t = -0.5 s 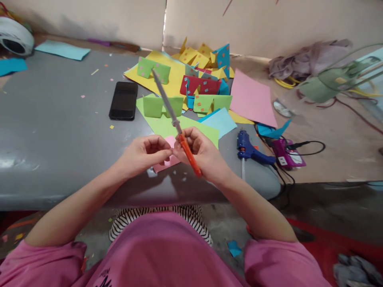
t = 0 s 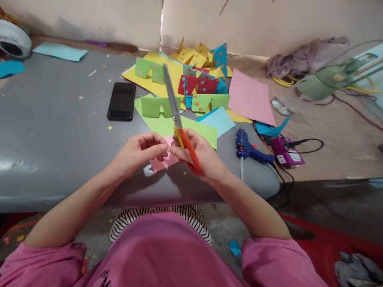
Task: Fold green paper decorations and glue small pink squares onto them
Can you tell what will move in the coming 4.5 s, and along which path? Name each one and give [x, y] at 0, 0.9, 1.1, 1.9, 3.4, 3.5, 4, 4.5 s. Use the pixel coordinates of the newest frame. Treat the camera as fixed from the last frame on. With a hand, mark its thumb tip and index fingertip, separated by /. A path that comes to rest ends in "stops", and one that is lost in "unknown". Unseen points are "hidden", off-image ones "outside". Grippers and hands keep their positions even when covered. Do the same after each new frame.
orange and yellow scissors: [178, 126] [176, 150] [171, 148] [160, 147] [223, 127] [214, 125] [210, 125] [214, 126]
small pink paper square: [169, 148] [147, 123] [142, 121] [143, 122] [147, 150] [147, 148] [147, 140] [147, 140]
left hand: [169, 146]/[166, 150] [146, 121]/[142, 128] [141, 119]/[137, 125] [142, 123]/[138, 129] [148, 145]/[144, 147] [145, 144]/[139, 146] [142, 128]/[141, 129] [140, 114]/[135, 105]
right hand: [165, 150]/[175, 138] [167, 166]/[179, 153] [158, 164]/[175, 149] [152, 161]/[166, 158] [221, 134]/[230, 128] [213, 131]/[220, 124] [212, 128]/[212, 121] [225, 157]/[220, 158]

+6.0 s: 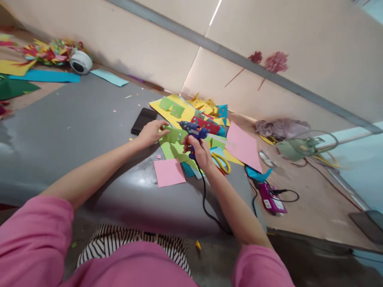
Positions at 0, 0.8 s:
blue hot glue gun: [194, 132] [186, 139]
left hand: [168, 131]/[168, 127] [161, 135]/[165, 130]
right hand: [188, 134]/[184, 141] [180, 143]/[178, 150]

